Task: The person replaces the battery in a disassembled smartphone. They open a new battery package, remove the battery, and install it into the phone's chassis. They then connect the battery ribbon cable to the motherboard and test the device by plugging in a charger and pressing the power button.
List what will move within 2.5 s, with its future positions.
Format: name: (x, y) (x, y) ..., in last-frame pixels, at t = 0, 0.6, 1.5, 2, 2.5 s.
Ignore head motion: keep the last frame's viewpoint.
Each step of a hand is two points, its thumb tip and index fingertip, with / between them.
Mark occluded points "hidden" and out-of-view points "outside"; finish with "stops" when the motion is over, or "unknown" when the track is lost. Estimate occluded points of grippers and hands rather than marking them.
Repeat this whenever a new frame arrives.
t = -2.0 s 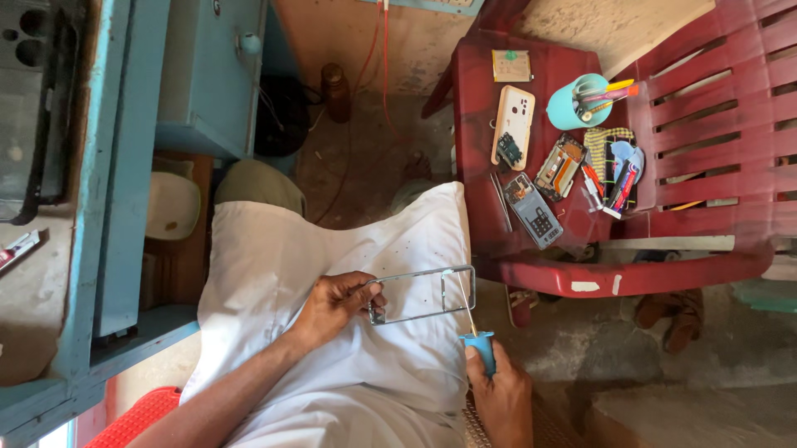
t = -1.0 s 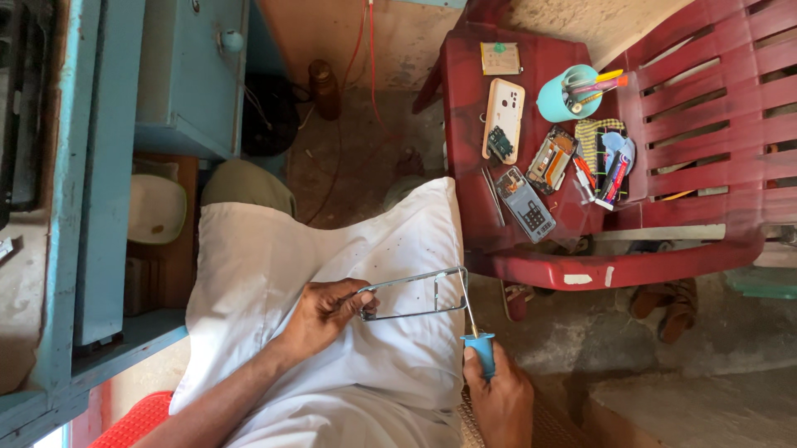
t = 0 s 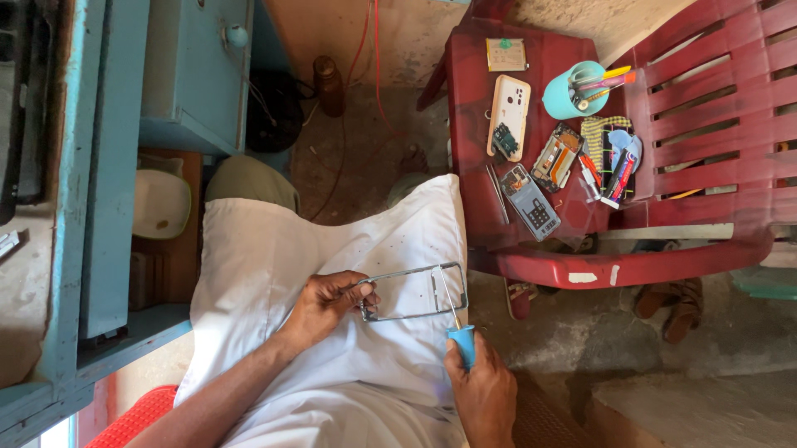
blue rotary glue remover tool: (462, 343) (461, 341) (446, 345) (438, 342) (447, 337)
right hand: (450, 345)/(470, 335) (450, 345)/(471, 334) (432, 347)/(456, 334) (428, 344)/(454, 328) (433, 339)/(458, 324)

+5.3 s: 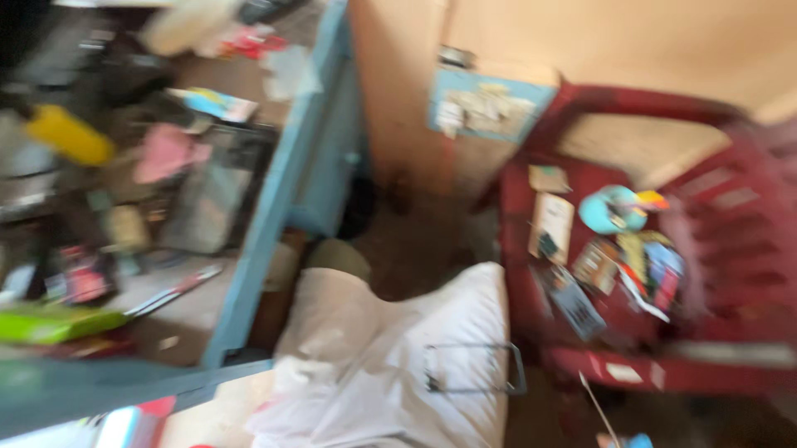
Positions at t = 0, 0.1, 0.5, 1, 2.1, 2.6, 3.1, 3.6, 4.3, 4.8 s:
blue rotary glue remover tool: hidden hidden outside outside (642, 255) (638, 250) stops
blue and white battery box: hidden hidden hidden hidden (487, 236) (529, 226) (506, 271) (506, 268) (493, 270) (480, 279)
left hand: (223, 312)/(205, 289) (232, 309)/(214, 286) (243, 319)/(225, 291) (333, 372)/(331, 333) (471, 264)/(490, 258) (507, 278)/(530, 269) (504, 322)/(483, 231) (505, 311)/(489, 225) (507, 244)/(504, 229) (489, 240)/(482, 204)

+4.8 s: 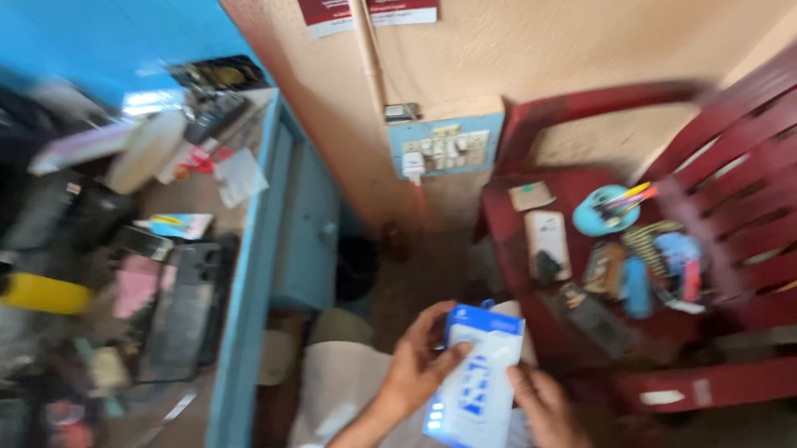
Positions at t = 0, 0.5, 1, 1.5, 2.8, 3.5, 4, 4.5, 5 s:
blue and white battery box: (474, 377) (494, 376) (447, 388) (448, 381) (359, 420) (368, 428) (357, 427) (365, 426) (352, 424)
white printed battery sleeve: hidden hidden hidden hidden hidden hidden outside outside (353, 409)
left hand: (466, 346)/(452, 304) (468, 339)/(468, 308) (422, 328)/(424, 324) (414, 321)/(428, 315) (347, 338)/(362, 345) (401, 402)/(385, 358) (298, 388)/(300, 339) outside/(364, 404) (344, 391)/(353, 382)
right hand: (514, 370)/(502, 362) (533, 361)/(516, 348) (422, 419)/(467, 355) (432, 417)/(469, 354) (422, 407)/(428, 373) (430, 409)/(432, 382) (430, 409)/(432, 382) (425, 408)/(428, 382) (438, 408)/(410, 396)

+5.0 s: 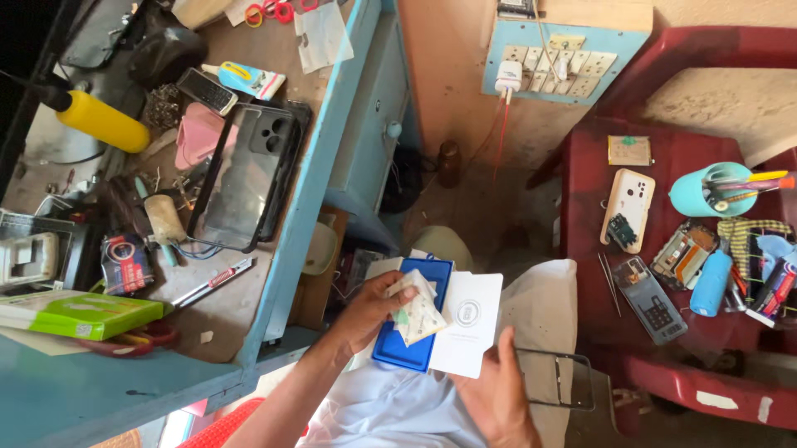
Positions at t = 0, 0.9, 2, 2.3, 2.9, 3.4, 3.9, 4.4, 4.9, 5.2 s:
blue and white battery box: (413, 319) (416, 71) (241, 31) stops
white printed battery sleeve: (415, 307) (418, 320) (473, 283) (519, 299) (526, 309) (663, 336) (786, 321) (774, 260) stops
yellow-edged battery with green tab: hidden hidden hidden hidden hidden (536, 300) (541, 271) (534, 283) (517, 279) (516, 281)
left hand: (411, 291)/(417, 286) (401, 309)/(415, 289) (452, 274)/(460, 250) (484, 286)/(490, 259) (509, 308)/(521, 293) (517, 291)/(526, 285) (516, 253)/(531, 254) (519, 249)/(532, 253) (517, 238)/(526, 244) (521, 236)/(525, 246)
right hand: (495, 328)/(466, 311) (428, 111)/(407, 108) (499, 292)/(496, 275) (569, 321)/(566, 308) (593, 315)/(586, 317) outside/(769, 356) outside (572, 271)/(565, 258) (556, 291)/(541, 273) (556, 294)/(539, 278)

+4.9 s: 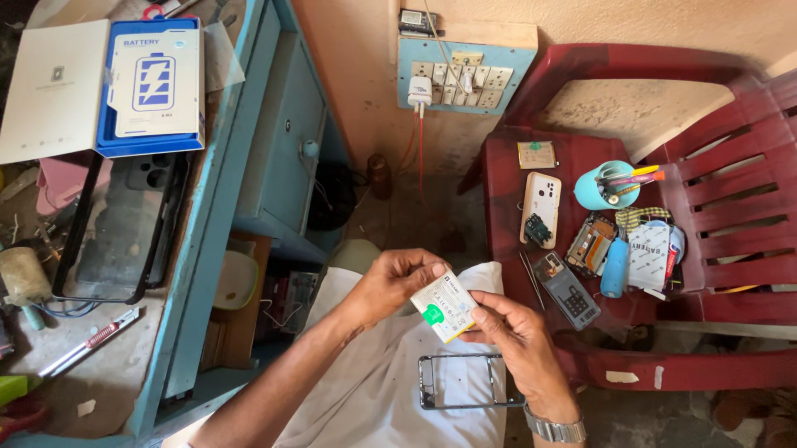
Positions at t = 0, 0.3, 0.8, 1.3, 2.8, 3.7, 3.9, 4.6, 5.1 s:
yellow-edged battery with green tab: (446, 306) (445, 308) (450, 297) (455, 267) (427, 275) (436, 336) (427, 341) (409, 329) (409, 329)
opened phone chassis with copper patch: (592, 245) (592, 245) (592, 245) (592, 245) (584, 250) (427, 294) (420, 300) (419, 311) (417, 309)
left hand: (441, 271)/(449, 274) (444, 268)/(449, 276) (450, 263)/(454, 265) (444, 268)/(449, 265) (416, 262)/(423, 269) (391, 318)/(406, 319) (385, 316)/(391, 281) (396, 326)/(403, 294) (391, 329)/(401, 306)
right hand: (479, 312)/(467, 296) (480, 315)/(466, 300) (482, 309)/(469, 295) (579, 242)/(576, 244) (585, 272)/(579, 265) (452, 342)/(439, 332) (448, 342)/(442, 332) (412, 353)/(435, 315) (417, 359)/(431, 321)

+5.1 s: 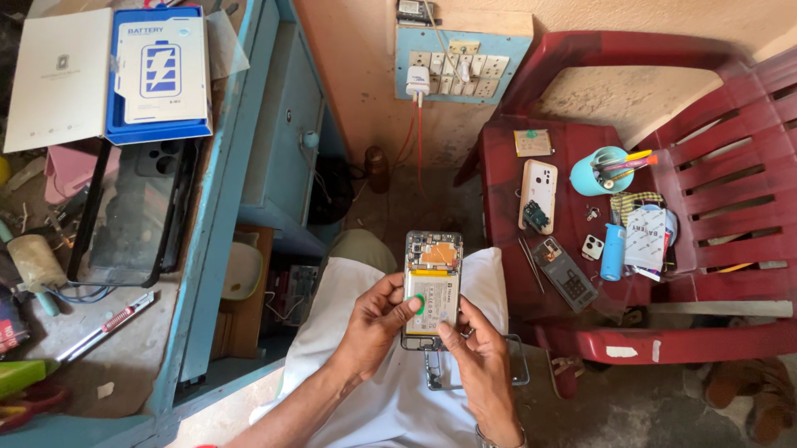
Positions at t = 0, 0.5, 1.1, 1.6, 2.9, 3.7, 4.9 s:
yellow-edged battery with green tab: (431, 302) (426, 306) (430, 313) (436, 318) (435, 321) stops
opened phone chassis with copper patch: (431, 290) (425, 294) (431, 299) (437, 303) (437, 307) stops
left hand: (416, 301)/(424, 281) (413, 297)/(425, 287) (418, 300)/(430, 295) (423, 308)/(434, 296) (425, 312)/(434, 301) (423, 311)/(433, 300) (422, 313)/(427, 308)
right hand: (439, 329)/(450, 296) (441, 327)/(448, 298) (456, 292)/(449, 280) (462, 289)/(450, 282) stops

